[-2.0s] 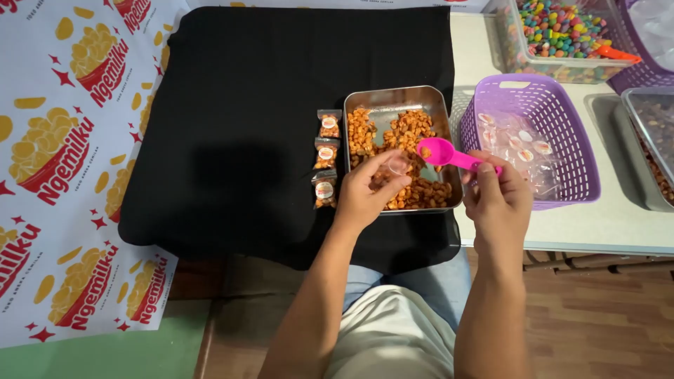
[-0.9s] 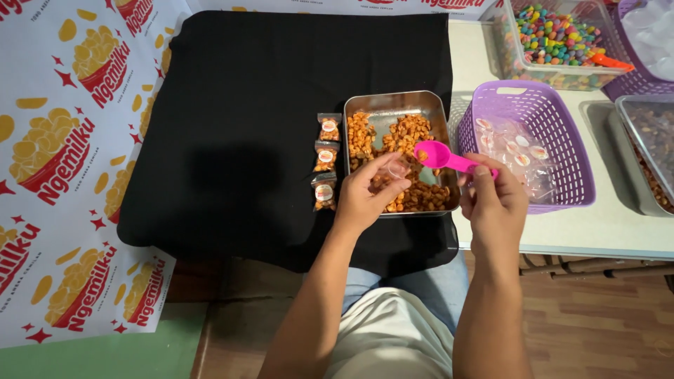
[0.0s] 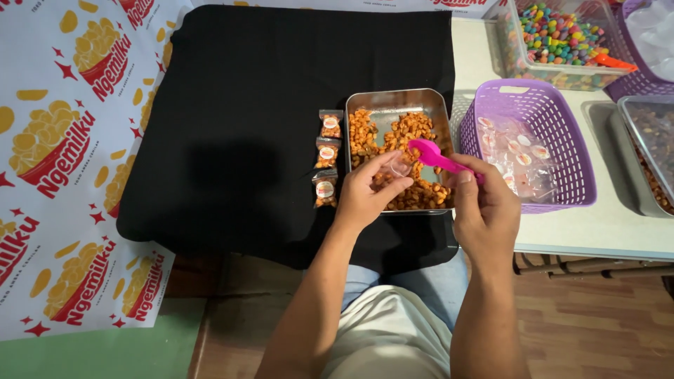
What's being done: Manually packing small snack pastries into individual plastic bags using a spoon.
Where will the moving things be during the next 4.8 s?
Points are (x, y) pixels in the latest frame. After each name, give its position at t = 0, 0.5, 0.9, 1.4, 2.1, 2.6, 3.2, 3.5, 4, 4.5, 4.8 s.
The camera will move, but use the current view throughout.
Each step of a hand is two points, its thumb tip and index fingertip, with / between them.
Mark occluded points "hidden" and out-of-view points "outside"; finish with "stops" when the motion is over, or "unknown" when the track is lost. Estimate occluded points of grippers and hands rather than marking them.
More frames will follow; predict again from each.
pink plastic measuring spoon: (442, 162) (439, 164) (458, 163) (463, 164) (447, 176) (442, 166) (441, 177) (446, 171) (454, 159) (442, 160) (436, 159)
left hand: (413, 184)/(400, 154) (413, 183)/(399, 154) (414, 181)/(403, 156) (398, 172)/(392, 146) (403, 174)/(396, 150) (406, 175)/(400, 149) (406, 174)/(399, 149) (407, 175)/(399, 149) (412, 180)/(401, 152) stops
right hand: (464, 171)/(450, 155) (462, 173)/(447, 157) (479, 170)/(469, 156) (470, 172)/(466, 157) (458, 180)/(450, 170) (448, 175)/(442, 163) (455, 181)/(443, 171) (466, 177)/(454, 167) (482, 170)/(471, 154) (468, 173)/(458, 155) (462, 172)/(451, 155)

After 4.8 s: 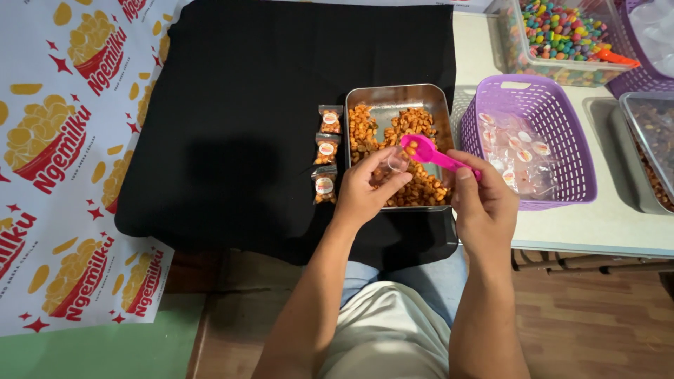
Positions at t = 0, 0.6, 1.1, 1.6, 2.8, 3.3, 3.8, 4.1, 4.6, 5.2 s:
pink plastic measuring spoon: (436, 157) (437, 163) (439, 162) (431, 162) (465, 159) (461, 169) (457, 174) (458, 169) (456, 172) (453, 177)
right hand: (462, 170)/(451, 152) (461, 176)/(450, 158) (463, 175)/(450, 158) (456, 177)/(442, 158) (483, 172)/(475, 155) (472, 177)/(464, 163) (467, 182)/(459, 169) (467, 181)/(459, 165) (463, 182)/(460, 167) (462, 185)/(457, 173)

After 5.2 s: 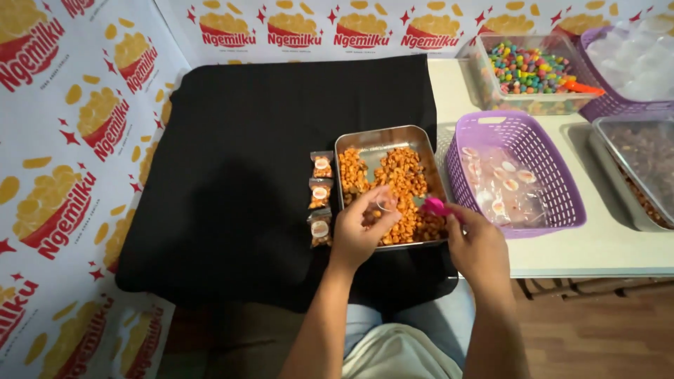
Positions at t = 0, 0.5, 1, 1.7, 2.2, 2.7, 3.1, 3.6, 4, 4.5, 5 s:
pink plastic measuring spoon: (443, 211) (442, 211) (446, 212) (441, 209) (442, 214) (449, 205) (434, 179) (428, 197) (428, 198) (438, 200) (432, 206)
left hand: (399, 218)/(387, 190) (400, 217)/(385, 188) (403, 216)/(389, 189) (399, 210)/(390, 184) (403, 214)/(389, 188) (400, 209)/(385, 184) (396, 206)/(383, 183) stops
right hand: (453, 218)/(447, 206) (452, 217)/(443, 206) (456, 216)/(450, 209) (450, 213)/(446, 205) (449, 216)/(441, 208) (461, 209)/(454, 197) (440, 184)/(433, 173) (439, 195)/(431, 193) (451, 201)/(437, 192) (451, 203)/(442, 194) (454, 205)/(441, 201)

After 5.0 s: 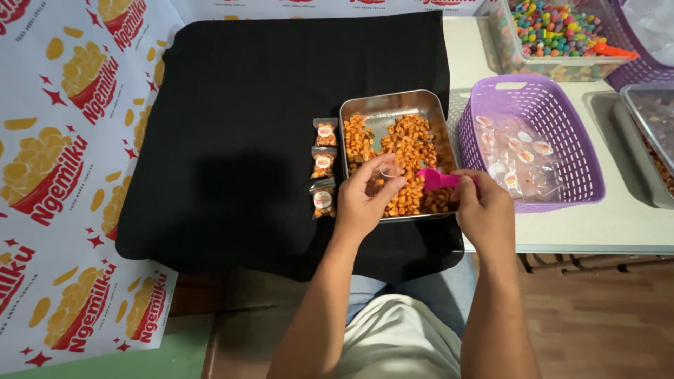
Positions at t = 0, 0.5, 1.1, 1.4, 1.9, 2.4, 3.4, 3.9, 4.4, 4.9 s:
pink plastic measuring spoon: (442, 180) (441, 176) (442, 160) (430, 163) (461, 158) (462, 178) (451, 178) (451, 169) (439, 174) (430, 178)
left hand: (403, 179)/(391, 156) (404, 181)/(391, 156) (413, 185)/(396, 156) (411, 185)/(393, 158) (391, 172)/(392, 155) (380, 167)/(379, 150) (403, 180)/(376, 179) (399, 178)/(387, 152) (397, 178)/(380, 143) (406, 182)/(386, 148)
right hand: (465, 180)/(452, 175) (468, 178)/(452, 173) (471, 167)/(453, 155) (459, 174)/(441, 157) (487, 171)/(473, 153) (475, 184)/(470, 176) (465, 175)/(461, 171) (458, 174)/(450, 165) (457, 177)/(445, 168) (456, 176)/(442, 171)

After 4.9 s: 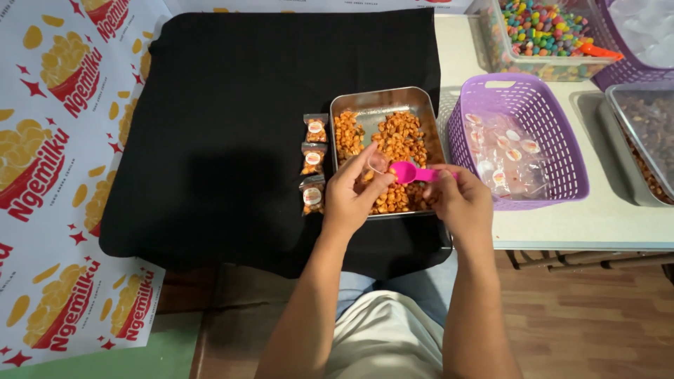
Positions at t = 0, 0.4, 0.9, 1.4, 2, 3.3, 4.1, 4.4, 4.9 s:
pink plastic measuring spoon: (418, 174) (435, 163) (428, 162) (419, 162) (414, 159) (436, 167) (425, 182) (408, 175) (417, 152)
right hand: (444, 172)/(430, 167) (465, 165)/(452, 156) (458, 165)/(445, 153) (444, 171)/(430, 156) (441, 174)/(427, 158) (445, 180)/(439, 169) (444, 182)/(427, 178) (423, 173)/(408, 171) (431, 160)/(417, 148)

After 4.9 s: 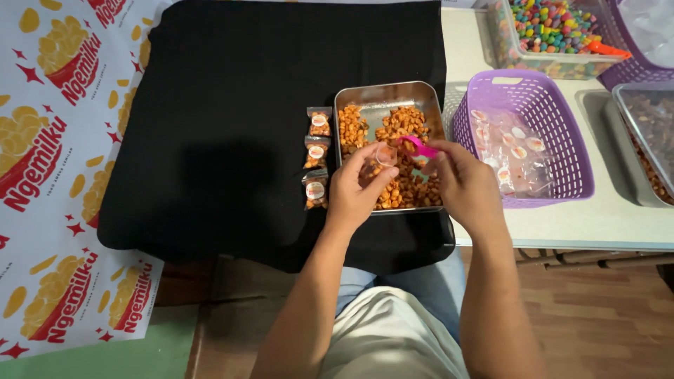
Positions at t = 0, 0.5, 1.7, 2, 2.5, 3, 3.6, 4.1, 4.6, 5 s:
pink plastic measuring spoon: (424, 149) (447, 166) (434, 168) (434, 174) (430, 167) (436, 155) (440, 155) (418, 155) stops
right hand: (438, 158)/(424, 145) (458, 171)/(450, 164) (448, 170)/(436, 164) (450, 174)/(440, 169) (451, 168)/(435, 162) (467, 156)/(446, 148) (469, 160)/(450, 149) (449, 162)/(429, 149) stops

